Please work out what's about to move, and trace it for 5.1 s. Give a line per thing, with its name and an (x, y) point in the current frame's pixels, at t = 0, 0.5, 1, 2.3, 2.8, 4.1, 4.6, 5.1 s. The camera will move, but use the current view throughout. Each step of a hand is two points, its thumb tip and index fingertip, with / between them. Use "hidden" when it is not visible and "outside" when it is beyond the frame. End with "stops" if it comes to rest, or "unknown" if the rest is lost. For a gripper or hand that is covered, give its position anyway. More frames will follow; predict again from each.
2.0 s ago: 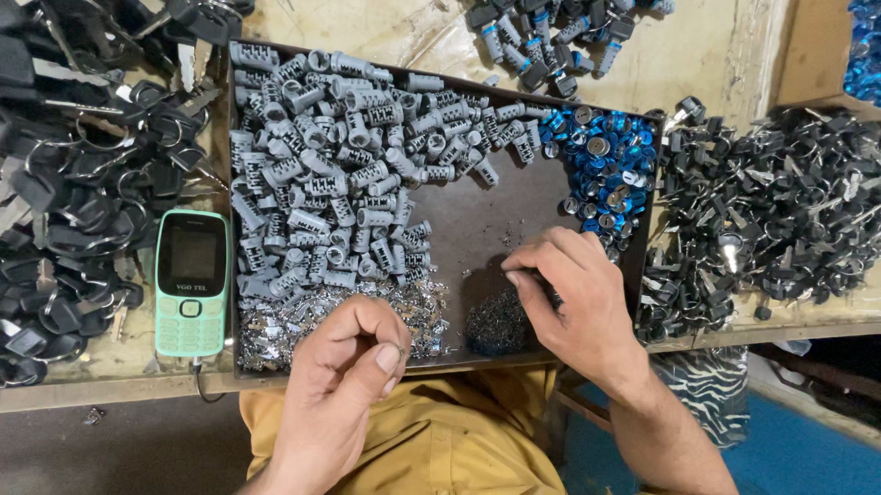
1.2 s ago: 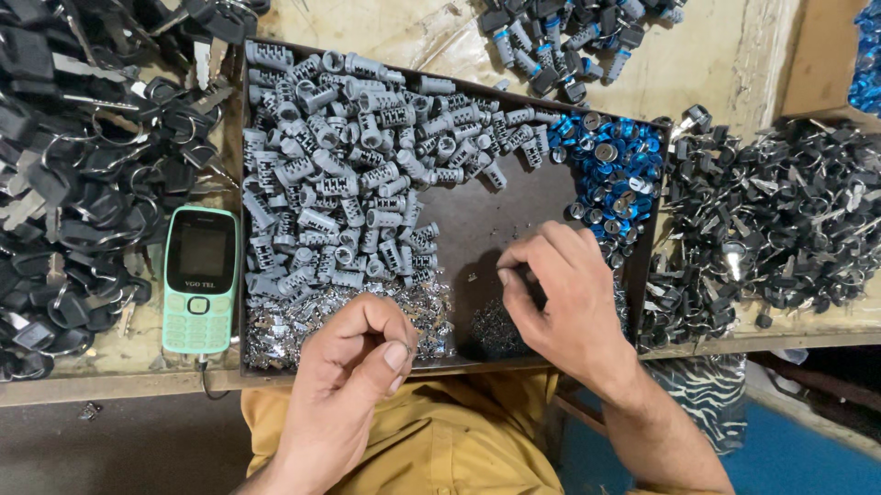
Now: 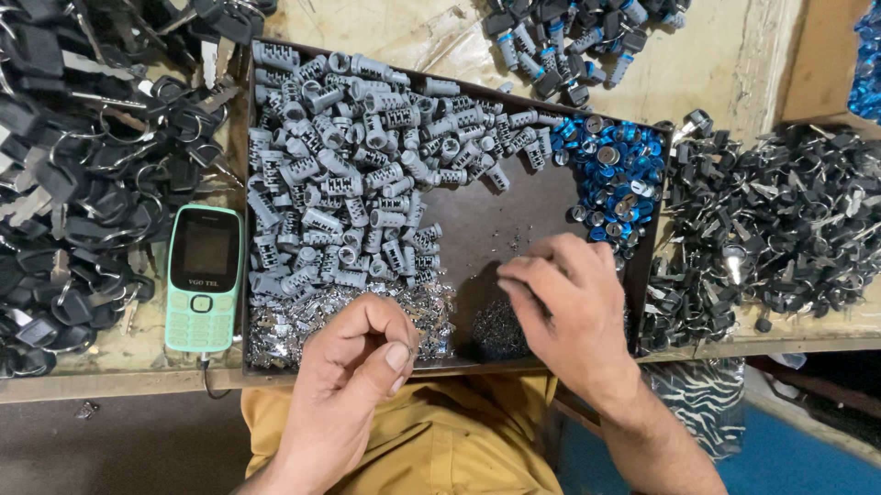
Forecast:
left hand: (406, 349)/(400, 353) (406, 352)/(402, 353) (479, 357)/(477, 364) (507, 373)/(504, 370) (539, 366)/(537, 372) (507, 368)/(502, 366) (468, 347)/(460, 351) (451, 348)/(447, 352)
right hand: (507, 281)/(508, 270) (512, 307)/(512, 291) (642, 320)/(655, 300) (663, 315)/(668, 318) (559, 375)/(578, 366) (508, 374)/(530, 359) (478, 362)/(496, 344) (460, 355)/(476, 329)

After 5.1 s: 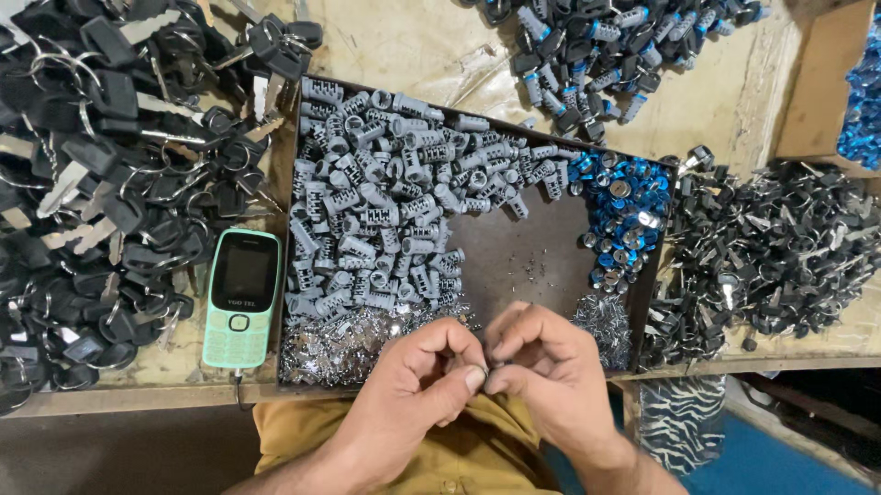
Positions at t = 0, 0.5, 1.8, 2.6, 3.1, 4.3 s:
gray slotted lock cylinder: hidden (469, 238) (522, 397) (525, 390) (527, 390) hidden
left hand: (479, 373)/(474, 376) (440, 368)/(440, 374) (505, 399)/(481, 396) (511, 388)/(494, 389) (517, 391)/(494, 388) (477, 378)/(483, 368)
right hand: (486, 379)/(502, 355) (479, 245)/(475, 223) (531, 393)/(536, 380) (533, 390)/(538, 373) (529, 389)/(543, 372) (639, 250)/(651, 240)

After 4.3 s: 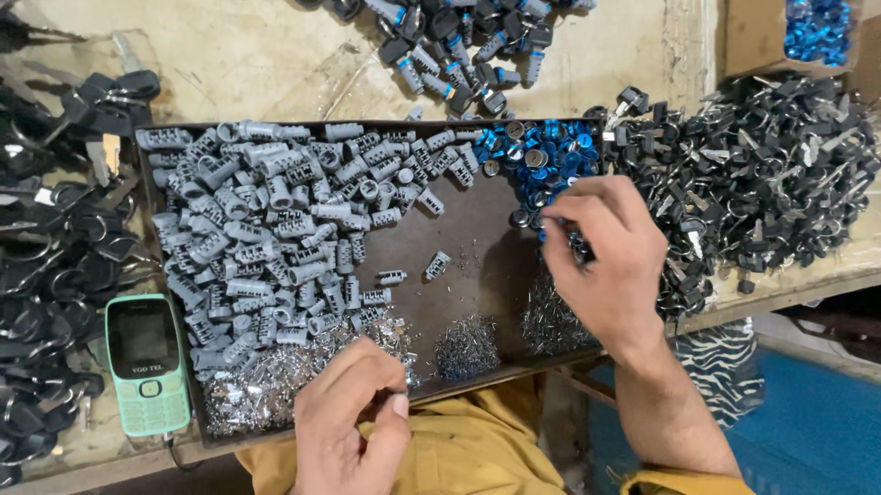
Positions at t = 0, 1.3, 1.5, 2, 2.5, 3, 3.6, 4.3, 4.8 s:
gray slotted lock cylinder: hidden (461, 393) (434, 398) (436, 376) (452, 376) (475, 392) (459, 399) (444, 407) (468, 431)
blue metal lock cap: hidden (471, 387) (444, 400) (444, 375) (461, 377) (484, 392) (470, 396) (456, 415) (478, 437)
black-headed keys on a ring: hidden hidden hidden hidden (736, 317) (554, 380) (544, 385) (531, 392) (529, 404)
left hand: (393, 400)/(396, 388) (455, 407)/(444, 401) (444, 407)/(421, 347) (437, 383)/(446, 359) (453, 381)/(469, 362) (478, 389)/(485, 370) (473, 399)/(473, 376) (440, 407)/(456, 405) (454, 425)/(478, 425)
right hand: (544, 225)/(548, 214) (475, 394)/(466, 372) (465, 451)/(454, 391) (679, 278)/(691, 234) (751, 316)/(745, 298) (540, 392)/(557, 379) (488, 393)/(480, 364) (490, 435)/(481, 391) (463, 461)/(482, 409)

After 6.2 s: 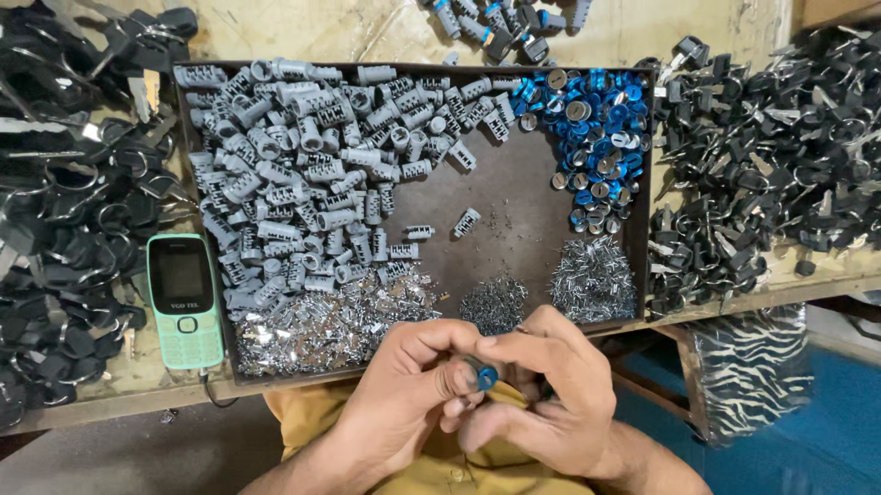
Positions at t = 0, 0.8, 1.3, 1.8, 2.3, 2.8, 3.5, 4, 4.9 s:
gray slotted lock cylinder: (472, 367) (468, 372) (469, 370) (456, 359) (460, 369) (456, 361) (454, 356) (465, 284) (488, 147)
blue metal lock cap: (486, 377) (477, 378) (478, 378) (471, 365) (475, 376) (469, 365) (469, 363) (478, 383) (506, 146)
black-headed keys on a ring: (542, 382) (527, 342) (526, 358) (539, 338) (535, 372) (531, 369) (508, 378) (492, 384) (541, 146)
left hand: (471, 365)/(479, 368) (462, 359)/(474, 366) (463, 356)/(475, 364) (453, 352)/(470, 350) (468, 379)/(475, 361) (460, 364)/(466, 353) (462, 360)/(470, 357) (471, 397)/(481, 360) (358, 338)/(349, 326)
right hand: (467, 418)/(496, 348) (476, 396)/(484, 354) (469, 386)/(481, 358) (466, 380)/(485, 333) (462, 396)/(481, 347) (460, 381)/(479, 342) (467, 406)/(485, 325) (463, 428)/(455, 306) (467, 222)/(438, 202)

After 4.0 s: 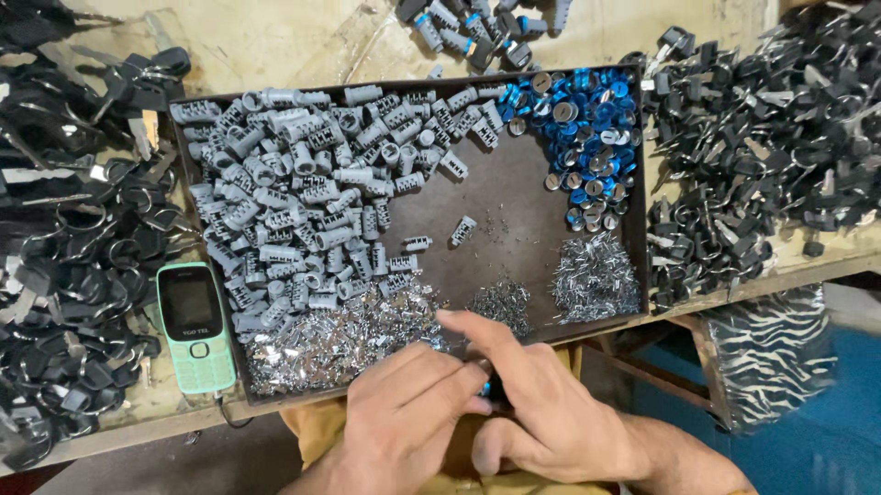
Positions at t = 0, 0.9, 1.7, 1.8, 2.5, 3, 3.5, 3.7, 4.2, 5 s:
gray slotted lock cylinder: (468, 291) (483, 155) stops
blue metal lock cap: (485, 389) (500, 153) stops
black-headed keys on a ring: (498, 389) (536, 149) stops
gray slotted lock cylinder: (463, 231) (446, 221) (416, 218) stops
left hand: (476, 404)/(482, 368) (363, 354)/(352, 343) (357, 358)/(344, 348) (356, 361)/(344, 351) (418, 373)/(407, 362) (419, 377)/(414, 366) (420, 376)/(415, 367) (400, 370)/(395, 363) (420, 360)/(419, 366) (443, 373)/(434, 373)
right hand: (470, 436)/(455, 315) (461, 232)/(431, 215) (424, 306)/(410, 287) (422, 315)/(416, 304) (429, 363)/(430, 353) (429, 371)/(428, 364) (433, 375)/(442, 329) (451, 272)/(444, 260) (448, 354)/(443, 345) (468, 372)/(465, 360)

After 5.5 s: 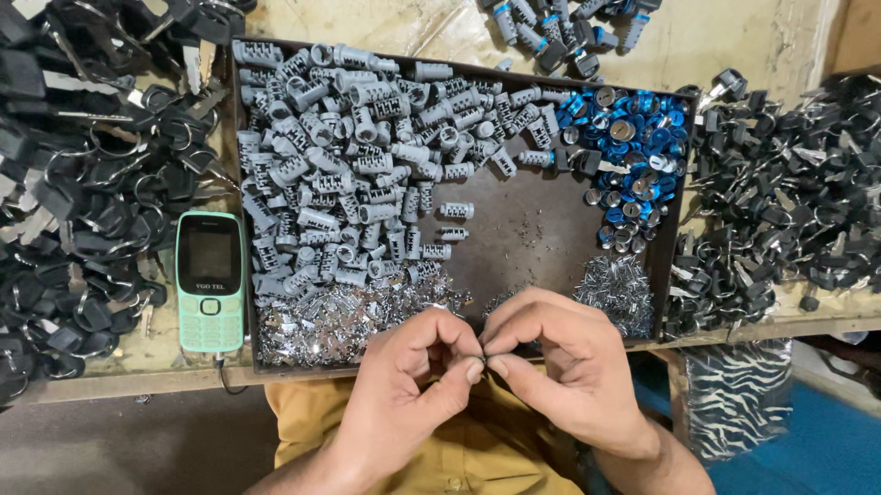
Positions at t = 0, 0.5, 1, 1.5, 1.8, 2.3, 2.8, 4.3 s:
left hand: (479, 368)/(472, 359) (482, 362)/(481, 352) (481, 357)/(480, 352) (492, 355)/(490, 353) (523, 371)/(517, 366) (566, 359)/(560, 363) (566, 367)/(560, 366) (549, 332)/(539, 340)
right hand: (500, 365)/(497, 353) (504, 354)/(508, 343) (505, 349)/(517, 329) (654, 315)/(661, 302) (674, 303)/(684, 304) (590, 366)/(602, 357) (586, 372)/(603, 363) (611, 265)/(635, 251)

